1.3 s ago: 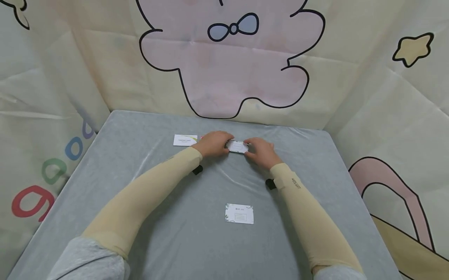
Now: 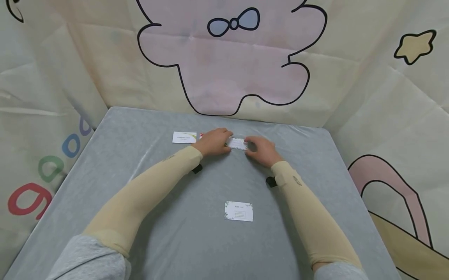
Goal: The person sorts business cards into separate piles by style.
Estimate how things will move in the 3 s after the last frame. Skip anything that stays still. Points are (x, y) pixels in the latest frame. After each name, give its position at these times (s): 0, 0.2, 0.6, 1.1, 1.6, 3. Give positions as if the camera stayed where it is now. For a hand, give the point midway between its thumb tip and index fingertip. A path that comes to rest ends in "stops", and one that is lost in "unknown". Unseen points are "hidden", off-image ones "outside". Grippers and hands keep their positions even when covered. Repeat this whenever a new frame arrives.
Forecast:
white business card with leafy border and dark text: (239, 211) (239, 211) (239, 211) (239, 210) (239, 209) (236, 184)
left hand: (234, 142) (235, 147) (233, 191) (234, 209) (232, 210) (230, 183)
right hand: (248, 147) (249, 154) (254, 193) (254, 213) (252, 213) (248, 188)

